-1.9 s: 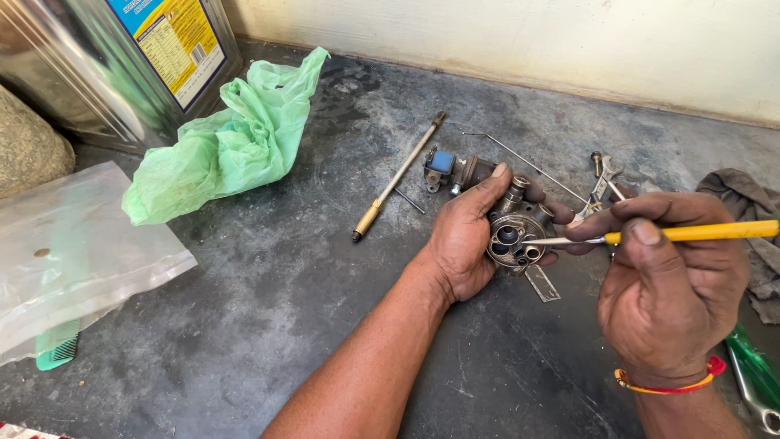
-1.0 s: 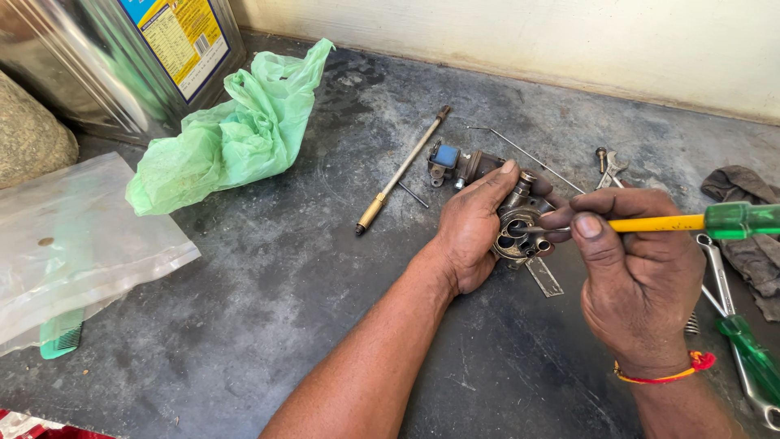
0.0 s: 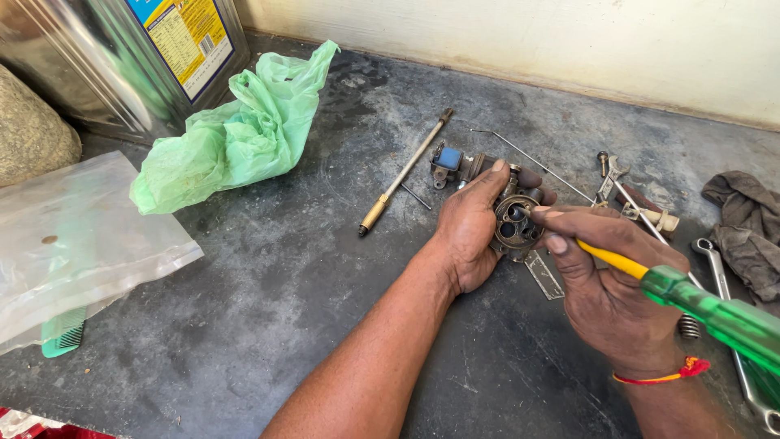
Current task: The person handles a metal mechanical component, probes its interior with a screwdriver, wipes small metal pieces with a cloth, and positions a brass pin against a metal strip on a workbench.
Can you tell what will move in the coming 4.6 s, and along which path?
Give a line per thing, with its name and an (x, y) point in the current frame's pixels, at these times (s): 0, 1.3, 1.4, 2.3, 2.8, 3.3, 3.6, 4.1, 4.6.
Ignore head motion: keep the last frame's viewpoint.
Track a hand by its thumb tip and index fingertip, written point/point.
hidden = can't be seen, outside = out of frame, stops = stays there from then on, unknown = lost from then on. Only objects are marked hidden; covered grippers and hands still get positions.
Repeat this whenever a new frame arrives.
round metal pump body with holes: (518, 222) (518, 219) (513, 218) (531, 196) (554, 208) (552, 207) (533, 199) (516, 224) (510, 300)
yellow-shaft screwdriver with green handle: (634, 270) (689, 187) (605, 194) (540, 232) stops
left hand: (496, 160)/(537, 177) (496, 154)/(530, 179) (487, 152)/(522, 176) (515, 153)/(529, 159) (533, 173)/(542, 158) (535, 175)/(541, 163) (488, 163)/(535, 152) (482, 186)/(524, 170) (454, 250)/(512, 240)
right hand: (556, 230)/(557, 219) (630, 194)/(626, 182) (576, 208)/(586, 198) (541, 219)/(558, 191) (603, 195)/(557, 180) (586, 217)/(562, 185) (516, 241)/(550, 197) (495, 254)/(538, 192) (480, 333)/(532, 266)

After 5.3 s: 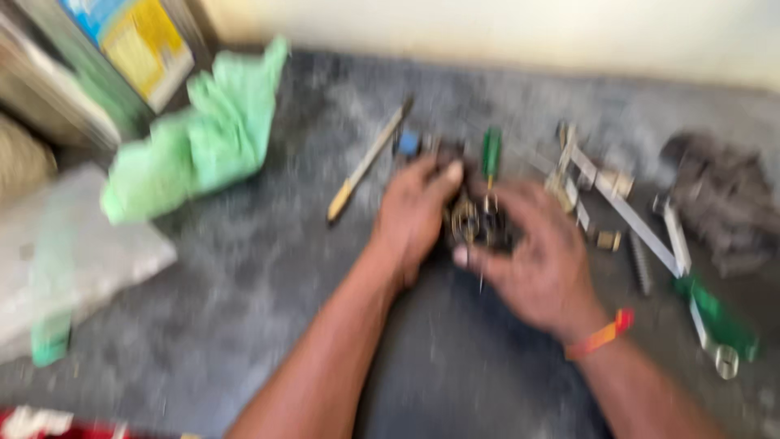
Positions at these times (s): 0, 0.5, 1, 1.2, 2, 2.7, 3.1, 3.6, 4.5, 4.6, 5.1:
round metal pump body with holes: (473, 224) (454, 203) stops
long steel screwdriver with green handle: (661, 250) (661, 250) (661, 250) (661, 250) (661, 250) (612, 157) (629, 156) (656, 211) (682, 186) (688, 181) (681, 190)
metal valve fitting with cream cap: (609, 183) (609, 183) (609, 183) (609, 183) (609, 183) (609, 183) (625, 131) (606, 147) stops
left hand: (460, 163)/(472, 158) (444, 119)/(463, 122) (444, 106)/(456, 112) (441, 106)/(452, 109) (439, 103)/(450, 106) (440, 101)/(451, 105) (442, 100)/(451, 105) (428, 91)/(444, 95) (343, 72)/(366, 66) (339, 70)/(359, 65) (395, 83)/(400, 79)
right hand: (450, 248)/(475, 177) (440, 236)/(456, 176) (441, 236)/(460, 175) (484, 189)/(496, 162) (555, 173)/(579, 160) (632, 162)/(623, 147) (643, 137)/(654, 117) (664, 132)/(661, 121) (658, 167)/(662, 158) (670, 162)/(672, 148) (659, 169)/(668, 156)

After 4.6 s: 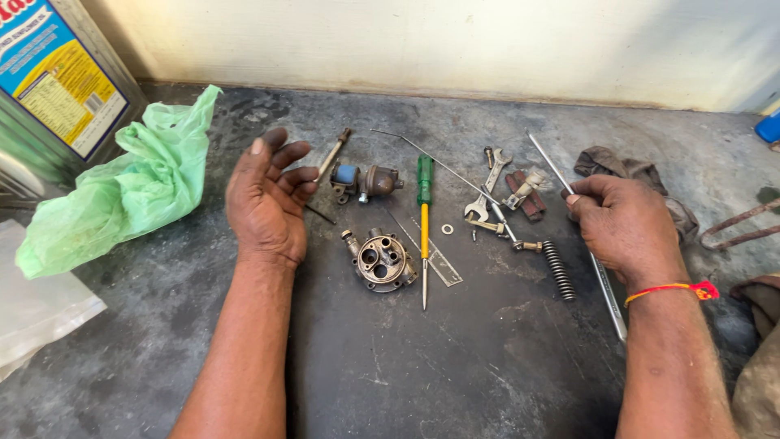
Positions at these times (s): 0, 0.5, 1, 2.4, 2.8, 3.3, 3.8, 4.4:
long steel screwdriver with green handle: (587, 219) (585, 228) hidden (592, 257) stops
small brass pin: (490, 157) (490, 157) (490, 157) (419, 205) (416, 207) (416, 212) (415, 231) (406, 221)
left hand: (255, 144)/(279, 135) (313, 152)/(321, 145) (337, 156)/(352, 160) (405, 207)/(405, 195) (407, 214)/(407, 200) (399, 202)/(398, 199) (373, 178)/(388, 182) (389, 216)/(393, 205)
right hand: (573, 202)/(574, 189) (567, 208)/(573, 195) (492, 148)/(502, 132) (434, 211)/(436, 199) (430, 212)/(431, 200) (424, 218)/(424, 200) (418, 229)/(405, 211) (412, 225)/(407, 206)

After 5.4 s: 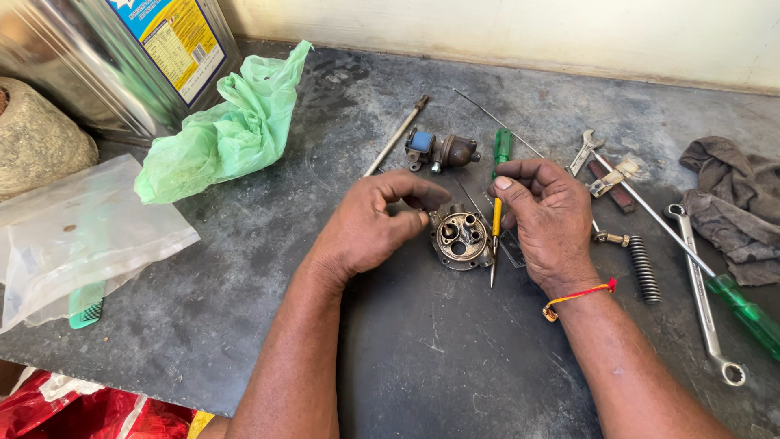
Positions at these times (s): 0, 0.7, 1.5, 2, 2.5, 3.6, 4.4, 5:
small brass pin: (494, 193) (491, 197) (490, 196) (492, 193) (476, 195) (484, 193) (484, 185) (465, 159)
left hand: (422, 220)/(446, 196) (448, 230)/(447, 217) (448, 247)/(459, 200) (447, 258)/(448, 216) (441, 205)/(439, 187) (471, 192)/(474, 170) (478, 193)/(477, 177) (454, 164)/(451, 161)
right hand: (500, 181)/(499, 169) (498, 182)/(498, 171) (497, 183)/(497, 173) (495, 184)/(495, 174) (485, 200)/(479, 186) (497, 191)/(488, 166) (498, 186)/(505, 163) (624, 193)/(634, 182)

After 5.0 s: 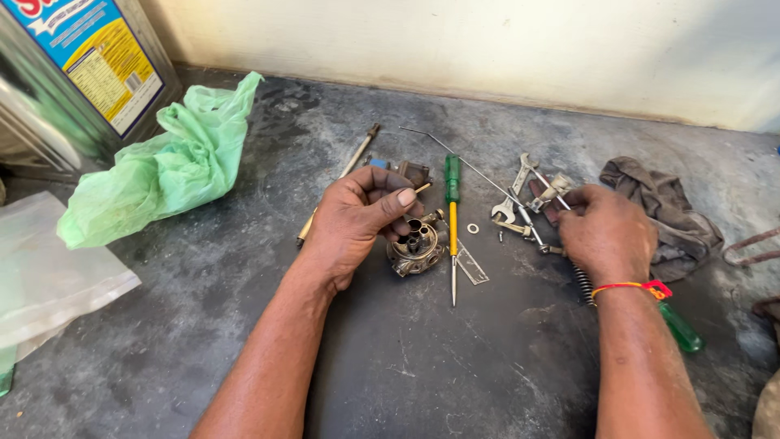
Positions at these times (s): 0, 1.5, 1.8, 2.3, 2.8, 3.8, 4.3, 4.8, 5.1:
small brass pin: (420, 189) (440, 217) (447, 226) (442, 224) (443, 218) (442, 221) (421, 188) (435, 188) (427, 177)
reddish-brown sandpaper piece: (547, 202) (569, 172) (458, 209) (444, 216) (455, 232) (473, 227) (503, 212) (429, 252) (409, 273)
left hand: (411, 194)/(407, 190) (424, 207)/(426, 210) (430, 211)/(434, 218) (426, 207)/(428, 217) (438, 226)/(438, 212) (435, 225)/(434, 212) (403, 191)/(406, 182) (417, 189)/(424, 186) (410, 184)/(411, 177)
right hand: (560, 213)/(566, 203) (557, 183)/(580, 162) (459, 228)/(463, 201) (446, 232)/(444, 206) (449, 224)/(450, 209) (444, 226)/(463, 224) (501, 190)/(515, 178) (436, 234)/(438, 219) (416, 254)/(411, 242)

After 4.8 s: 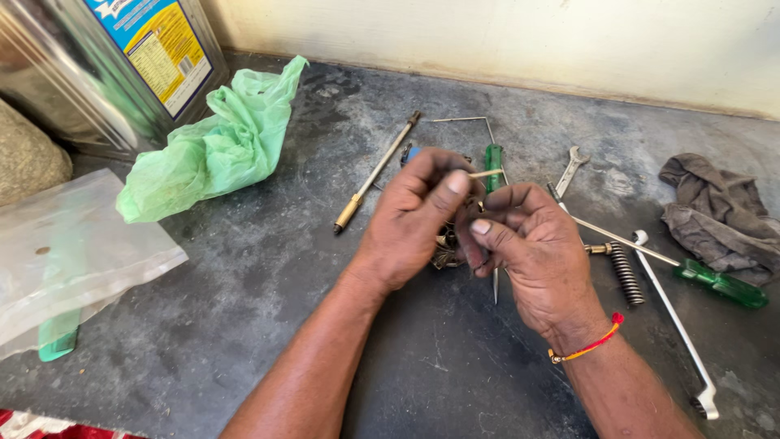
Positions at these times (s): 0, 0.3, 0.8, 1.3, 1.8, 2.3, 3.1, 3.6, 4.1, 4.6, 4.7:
small brass pin: (484, 174) (475, 163) (455, 152) (472, 182) (497, 205) (498, 206) (474, 189) (483, 186) (497, 200) (510, 203) (506, 200)
reddish-brown sandpaper piece: (473, 241) (453, 261) (450, 250) (571, 188) (507, 203) (510, 206) (525, 218) (508, 216) (521, 207) (545, 214) (566, 202)
left hand: (465, 175)/(472, 172) (457, 169)/(457, 163) (449, 163)/(438, 149) (458, 171)/(450, 177) (484, 198)/(479, 200) (493, 217)/(491, 195) (460, 184)/(451, 180) (479, 204)/(469, 188) (492, 220)/(489, 204) (498, 220)/(485, 189) (497, 217)/(486, 189)
right hand: (480, 224)/(482, 207) (458, 242)/(454, 230) (460, 250)/(452, 225) (547, 185)/(565, 162) (516, 208)/(527, 182) (507, 209)/(518, 191) (528, 208)/(542, 191) (500, 216)/(506, 198) (502, 202)/(511, 188) (536, 187)/(546, 175) (552, 180)/(565, 171)

